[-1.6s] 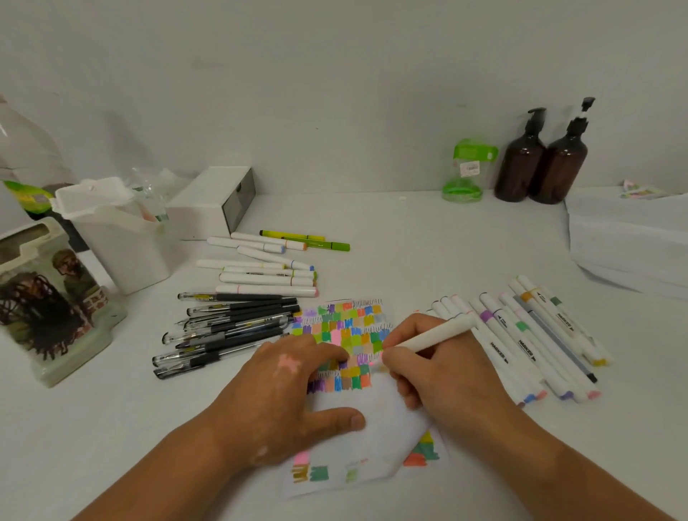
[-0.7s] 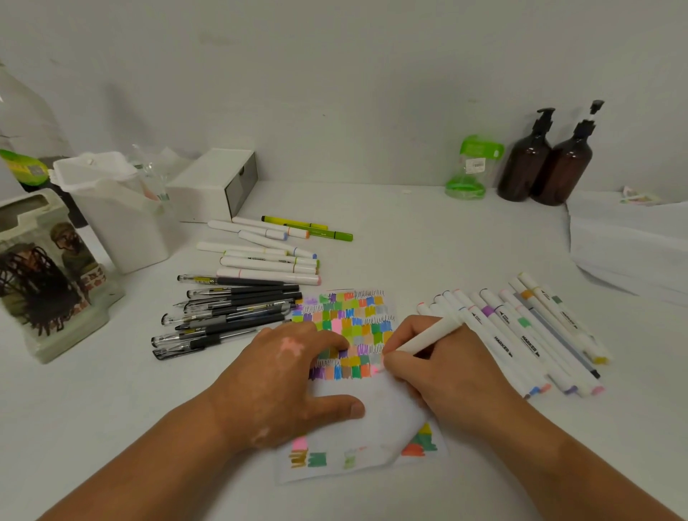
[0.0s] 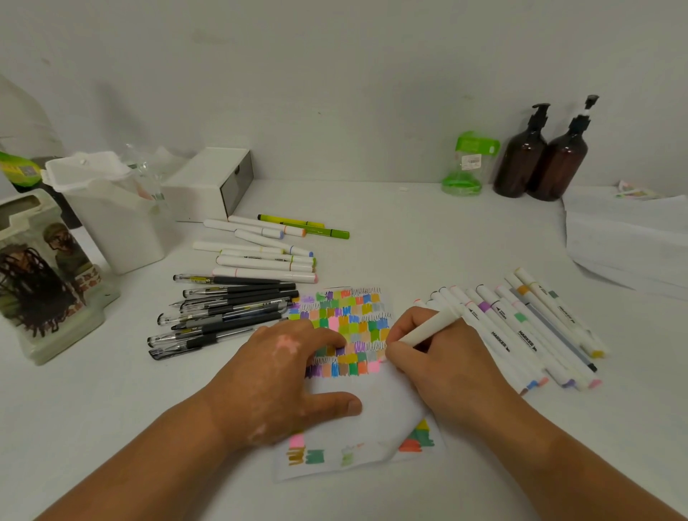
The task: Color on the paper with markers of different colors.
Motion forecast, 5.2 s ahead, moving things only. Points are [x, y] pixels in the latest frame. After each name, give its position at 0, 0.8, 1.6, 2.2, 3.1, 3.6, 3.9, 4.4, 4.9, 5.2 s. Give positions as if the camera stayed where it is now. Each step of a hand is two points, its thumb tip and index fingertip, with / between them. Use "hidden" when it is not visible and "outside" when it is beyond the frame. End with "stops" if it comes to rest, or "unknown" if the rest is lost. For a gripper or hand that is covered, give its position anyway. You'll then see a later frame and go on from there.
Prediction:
white marker with pink tip: [425, 330] [475, 297] [435, 313] [421, 326] [434, 350] [436, 364] [436, 364] [436, 364] hidden hidden
green marker: [319, 231] [319, 231] [319, 231] [319, 231] [319, 231] [319, 231] [310, 230] [350, 253] [398, 311] [389, 324]
left hand: [368, 405]/[349, 333] [317, 318]/[325, 280] [337, 329]/[357, 323] [347, 336]/[370, 340] [323, 327]/[330, 319] [325, 321]/[325, 325] [325, 322]/[326, 327] [325, 325]/[328, 330] [357, 350]/[362, 325] [342, 339]/[356, 328]
right hand: [386, 345]/[390, 349] [415, 300]/[424, 306] [396, 322]/[391, 318] [377, 332]/[375, 327] [420, 334]/[430, 331] [347, 240]/[345, 236] [337, 234]/[336, 235] [373, 264]/[371, 265] [370, 329]/[370, 318] [376, 331]/[374, 317]

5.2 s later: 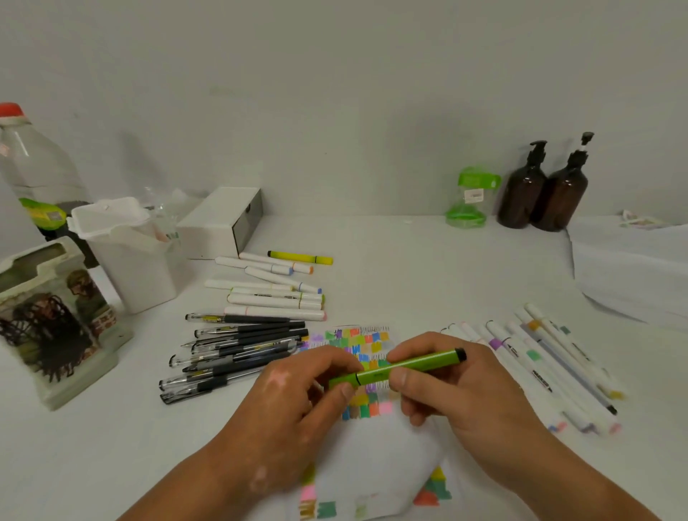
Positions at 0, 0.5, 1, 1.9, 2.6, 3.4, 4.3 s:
green marker: [400, 368] [405, 380] [426, 376] [436, 383] [435, 384] [463, 357] [442, 361]
left hand: [353, 383]/[367, 372] [365, 391]/[383, 392] [395, 418]/[389, 391] [376, 460]/[360, 380] [377, 460]/[360, 382] [322, 380]/[344, 368] [344, 377]/[370, 368]
right hand: [387, 376]/[384, 362] [379, 386]/[385, 385] [396, 377]/[407, 386] [400, 396]/[396, 399] [399, 399]/[399, 405] [416, 361]/[420, 370] [422, 365]/[411, 363]

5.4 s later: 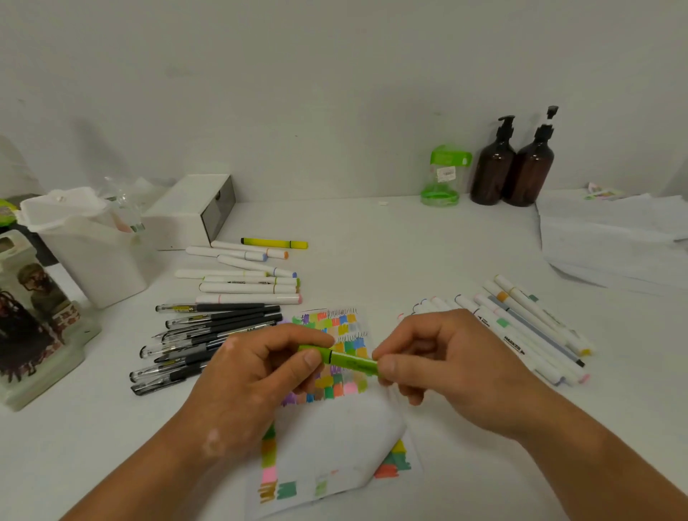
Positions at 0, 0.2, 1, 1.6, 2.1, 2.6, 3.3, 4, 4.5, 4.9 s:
green marker: [365, 366] [359, 395] [407, 364] stops
yellow marker: [274, 243] [274, 243] [274, 243] [276, 244] [348, 250] [392, 335] [379, 361] [455, 406] [438, 413] [440, 409]
left hand: [315, 355]/[335, 340] [327, 365]/[335, 342] [301, 343]/[301, 346] [304, 336]/[303, 340] [307, 346]/[306, 349] [328, 370]/[335, 351] [354, 371]/[351, 386] [376, 482]/[363, 362] [377, 488]/[367, 372] [379, 487]/[367, 370]
right hand: [377, 364]/[372, 359] [353, 407]/[353, 390] [358, 279]/[358, 286] [307, 254]/[301, 248] [356, 265]/[359, 271] [370, 351]/[370, 343] [349, 377]/[348, 360] [410, 411]/[405, 412] [401, 427]/[394, 425] [407, 420]/[401, 423]

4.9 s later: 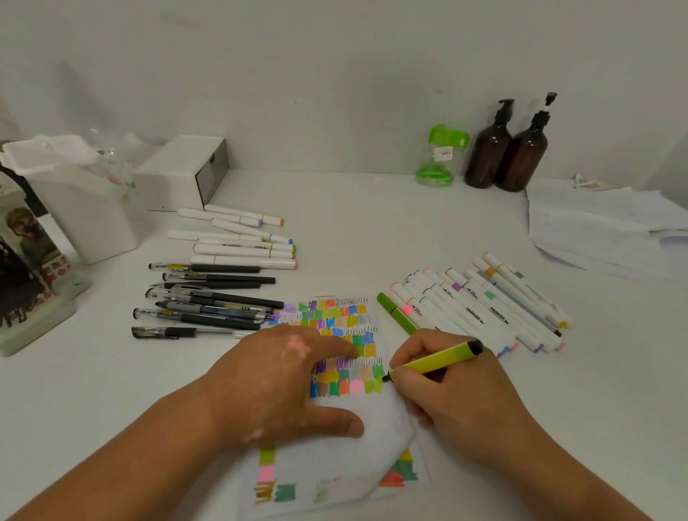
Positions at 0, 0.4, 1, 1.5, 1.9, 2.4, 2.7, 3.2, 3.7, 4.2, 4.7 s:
yellow marker: [433, 362] [467, 344] [464, 333] [433, 346] [434, 347] [376, 374] [406, 346] [419, 358] stops
white marker with orange ends: [245, 215] [245, 215] [245, 215] [245, 215] [245, 215] [245, 215] [245, 215] [245, 215] [243, 214] [334, 187] [452, 318]
left hand: [373, 430]/[363, 330] [371, 409]/[363, 328] [350, 352]/[365, 342] [357, 357]/[382, 344] [360, 354]/[381, 347] [345, 351]/[355, 342] [322, 320]/[325, 315] [310, 303]/[308, 309] [278, 270]/[279, 279] [316, 317]/[317, 315] [342, 472]/[327, 379]
right hand: [399, 375]/[394, 376] [416, 351]/[415, 357] [431, 332]/[425, 336] [409, 349]/[403, 344] [410, 351]/[396, 340] [369, 390]/[375, 374] [403, 352]/[424, 362] [332, 241]/[336, 250] [281, 216]/[278, 219] [354, 230]/[346, 221] [408, 342]/[403, 341]

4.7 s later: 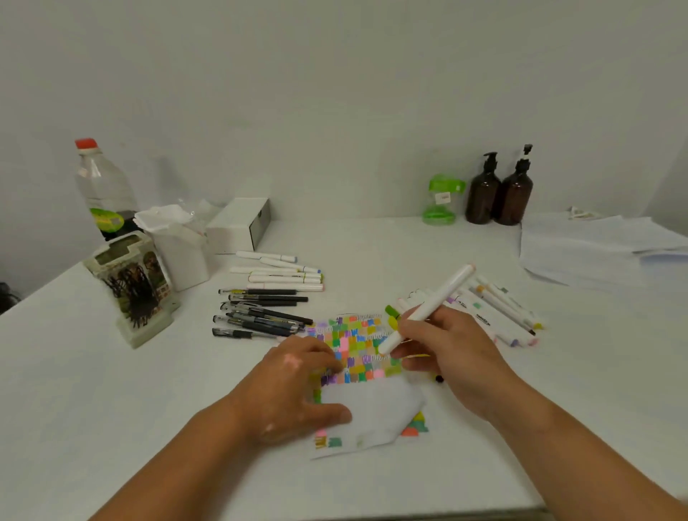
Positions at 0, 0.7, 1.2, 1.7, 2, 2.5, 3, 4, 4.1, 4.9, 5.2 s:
white marker with orange ends: [427, 308] [393, 347] [388, 347] [371, 364] [373, 363] [376, 360] [406, 304] [374, 286] [374, 283] [438, 302] [447, 309]
left hand: [354, 412]/[345, 361] [356, 362]/[358, 368] [336, 427]/[324, 362] [334, 430]/[319, 359] [333, 428]/[319, 359] [335, 429]/[321, 363] [272, 361]/[283, 331] [333, 308]/[339, 301] [335, 310]/[340, 304] [311, 314]/[314, 305] [306, 307]/[309, 306]
right hand: [398, 325]/[395, 326] [351, 355]/[350, 359] [342, 367]/[344, 367] [334, 381]/[336, 381] [335, 381]/[338, 383] [338, 378]/[344, 378] [361, 314]/[365, 319] [351, 297]/[354, 295] [349, 294]/[350, 293] [439, 308]/[436, 299] [388, 270]/[391, 266]

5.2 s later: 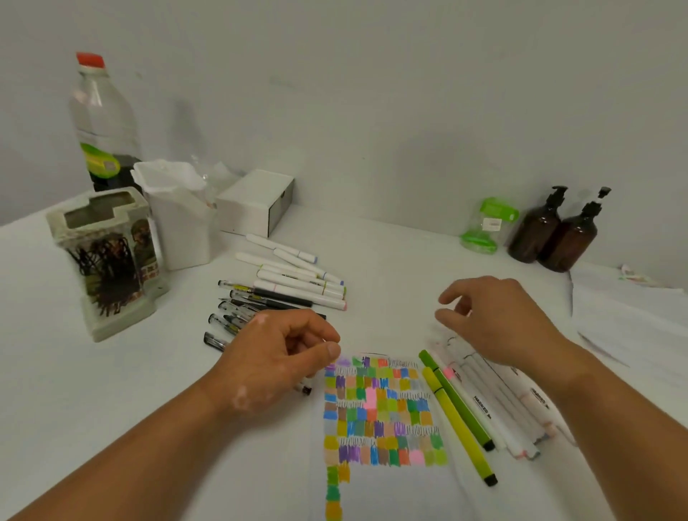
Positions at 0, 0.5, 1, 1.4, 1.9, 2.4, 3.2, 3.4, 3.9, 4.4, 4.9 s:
white marker with blue ends: [282, 248] [279, 249] [324, 222] [440, 329] [412, 361] [424, 368] [438, 445] [434, 448] [435, 447] [436, 445] [492, 332]
left hand: [336, 348]/[337, 343] [305, 303]/[307, 304] [313, 306]/[313, 309] [357, 360]/[357, 355] [367, 376]/[375, 366] [384, 381]/[386, 379] [365, 433]/[365, 410] [363, 436]/[364, 408] [363, 436]/[363, 411] [363, 438]/[364, 414] [341, 361]/[360, 347]
right hand: [436, 310]/[439, 303] [314, 251]/[314, 257] [350, 242]/[342, 242] [411, 352]/[405, 337] [398, 368]/[396, 351] [378, 376]/[388, 367] [371, 460]/[371, 456] [366, 462]/[364, 448] [369, 463]/[369, 453] [373, 464]/[372, 456] [436, 339]/[434, 337]

